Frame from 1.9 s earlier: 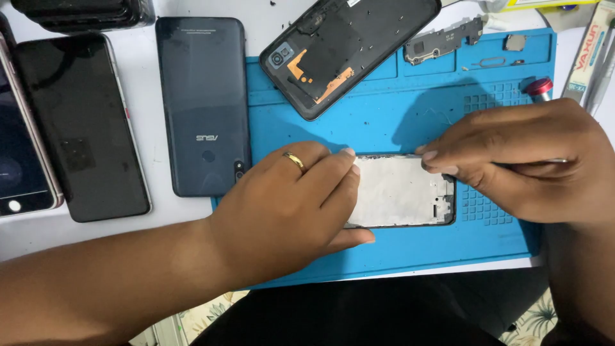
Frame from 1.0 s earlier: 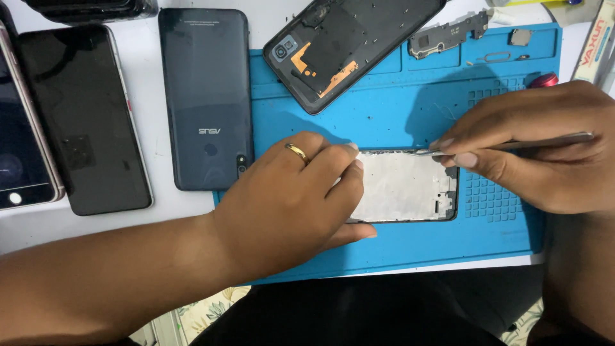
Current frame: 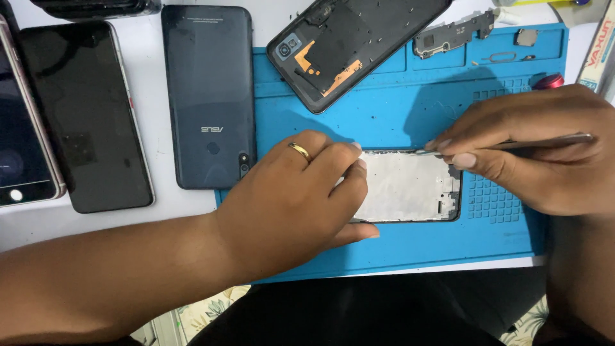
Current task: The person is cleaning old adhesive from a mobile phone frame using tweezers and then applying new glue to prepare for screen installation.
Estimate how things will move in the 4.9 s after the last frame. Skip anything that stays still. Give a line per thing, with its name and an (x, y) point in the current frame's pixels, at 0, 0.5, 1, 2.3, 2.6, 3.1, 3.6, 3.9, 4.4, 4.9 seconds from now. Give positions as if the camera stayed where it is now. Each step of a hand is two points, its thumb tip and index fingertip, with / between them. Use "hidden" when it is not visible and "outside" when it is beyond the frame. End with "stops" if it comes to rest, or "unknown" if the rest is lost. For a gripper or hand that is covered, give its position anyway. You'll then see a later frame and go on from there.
curved metal tweezers: (504, 145) (495, 151) (492, 164) (484, 154) (494, 147) (480, 159) (465, 175) (458, 178) (479, 153) (466, 154)
left hand: (369, 239)/(358, 171) (370, 238)/(357, 173) (371, 240)/(357, 172) (372, 239)/(357, 173) (372, 241)/(355, 172) (373, 239)/(355, 174) (378, 239)/(356, 175) (381, 240)/(356, 178) (366, 246)/(343, 182) (383, 248)/(344, 172)
right hand: (457, 160)/(440, 153) (453, 161)/(429, 153) (463, 163)/(431, 169) (436, 165)/(436, 165) (441, 158)/(448, 154) (434, 169)/(431, 166) (433, 177)/(423, 178) (428, 178)/(418, 186) (423, 170)/(422, 162) (411, 159)/(416, 164)

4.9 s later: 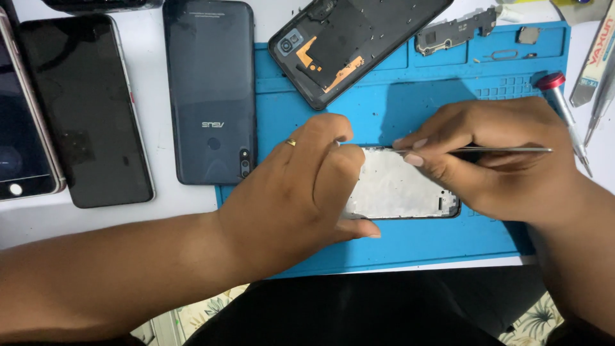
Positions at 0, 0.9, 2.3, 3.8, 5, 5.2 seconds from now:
curved metal tweezers: (469, 149) (477, 147) (469, 154) (468, 155) (454, 160) (467, 169)
left hand: (385, 244)/(346, 167) (373, 243)/(349, 160) stops
right hand: (413, 154)/(419, 160) (423, 163)/(424, 158) (425, 163)/(415, 162) (418, 163)/(417, 161) (410, 167)/(402, 163) (432, 172)/(410, 173)

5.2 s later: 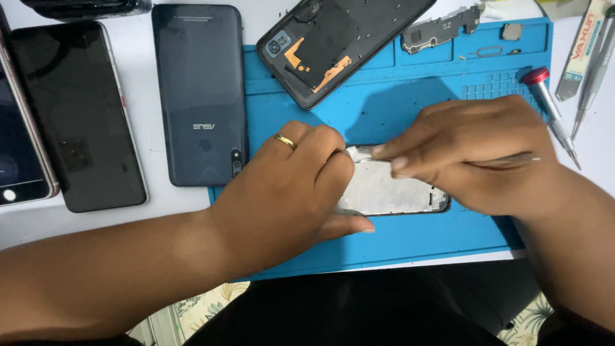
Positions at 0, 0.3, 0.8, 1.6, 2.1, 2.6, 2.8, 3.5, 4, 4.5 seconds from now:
phone frame with silver inner plate: (375, 181) (374, 183) (377, 180) (380, 178) (388, 178) (384, 177) (382, 178) (382, 177) (382, 179) (377, 180)
curved metal tweezers: (452, 162) (462, 157) (538, 116) (513, 128) (494, 147) (511, 131) (512, 126) (509, 125) (499, 148) (512, 231)
left hand: (367, 239)/(332, 170) (375, 210)/(364, 146) (335, 166)/(355, 173) (363, 228)/(367, 157) (379, 227)/(368, 156) (371, 227)/(367, 157) (369, 227)/(366, 157) (370, 227)/(367, 157) (369, 226)/(367, 157) (363, 232)/(363, 157)
right hand: (418, 167)/(396, 168) (410, 197)/(412, 154) (502, 145)/(498, 118) (454, 148)/(433, 136) (460, 154)/(429, 149) (454, 158)/(435, 141) (451, 152)/(434, 138) (449, 146)/(429, 134) (456, 153)/(426, 159) (459, 195)/(462, 195)

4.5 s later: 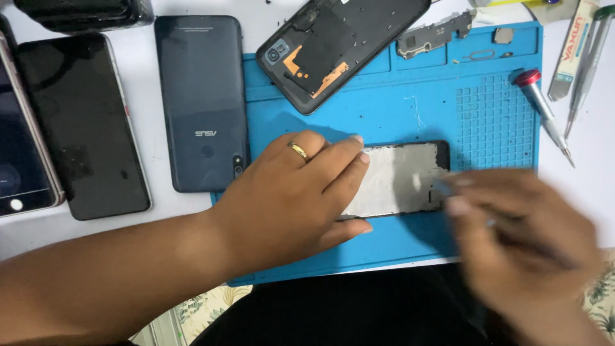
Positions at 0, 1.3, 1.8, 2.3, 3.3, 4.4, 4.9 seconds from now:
phone frame with silver inner plate: (377, 181) (379, 189) stops
curved metal tweezers: (509, 228) (448, 212) (462, 208) (463, 204) (448, 214) (472, 204) (441, 215)
left hand: (364, 233)/(363, 159) (363, 247)/(361, 171) (363, 247)/(364, 170) (360, 248)/(363, 170) (362, 248)/(362, 172) stops
right hand: (457, 194)/(460, 194) (414, 189)/(422, 190) (435, 174)/(441, 187) (440, 170)/(441, 178) (411, 183)/(415, 190) (447, 168)/(448, 177) (413, 178)/(418, 191)

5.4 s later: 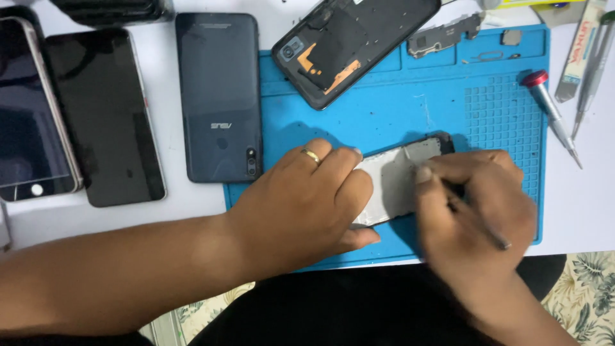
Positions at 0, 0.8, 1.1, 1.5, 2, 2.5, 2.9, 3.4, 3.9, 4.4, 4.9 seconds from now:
curved metal tweezers: (455, 200) (465, 191) (430, 213) (414, 220) (392, 209) (412, 196) (401, 199) (397, 202) (403, 200) (407, 202) (431, 203)
left hand: (369, 244)/(339, 199) (371, 240)/(363, 155) (373, 244)/(364, 155) (364, 218)/(355, 147) (354, 189)/(356, 145) (363, 217)/(359, 141) (349, 201)/(357, 138) (347, 193)/(358, 138) (347, 197)/(356, 140) (352, 202)/(358, 138) (366, 221)/(358, 137)
right hand: (433, 168)/(430, 177) (433, 159)/(434, 167) (396, 178)/(407, 184) (375, 202)/(381, 201) (356, 189)/(362, 190) (378, 183)/(380, 187) (366, 185)/(366, 188) (364, 185)/(360, 190) (370, 184)/(369, 185) (375, 185)/(372, 189) (400, 177)/(391, 186)

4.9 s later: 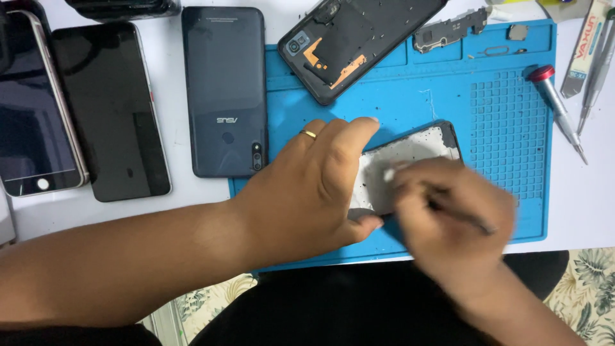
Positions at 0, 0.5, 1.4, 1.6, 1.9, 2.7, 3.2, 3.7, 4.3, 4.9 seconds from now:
phone frame with silver inner plate: (391, 177) (392, 177) (396, 174) (397, 174) (398, 175) (397, 173) (399, 172) (398, 173) (404, 195) (404, 191)
curved metal tweezers: (440, 200) (462, 186) (502, 170) (504, 170) (512, 169) (509, 168) (564, 175) (601, 227) (576, 194) (546, 156)
left hand: (374, 219)/(369, 134) (375, 228)/(379, 135) (374, 226)/(382, 142) (375, 226)/(382, 143) (375, 227)/(383, 143) (376, 227)/(382, 144) (378, 225)/(380, 142) (378, 238)/(378, 141) (380, 246)/(382, 182) (375, 241)/(402, 158)
right hand: (409, 174)/(400, 183) (428, 164)/(435, 166) (475, 144)/(464, 144) (481, 143)/(470, 144) (489, 146)/(474, 139) (483, 143)/(471, 144) (542, 146)/(565, 143) (598, 197)/(562, 207) (441, 169)/(455, 140) outside/(557, 120)

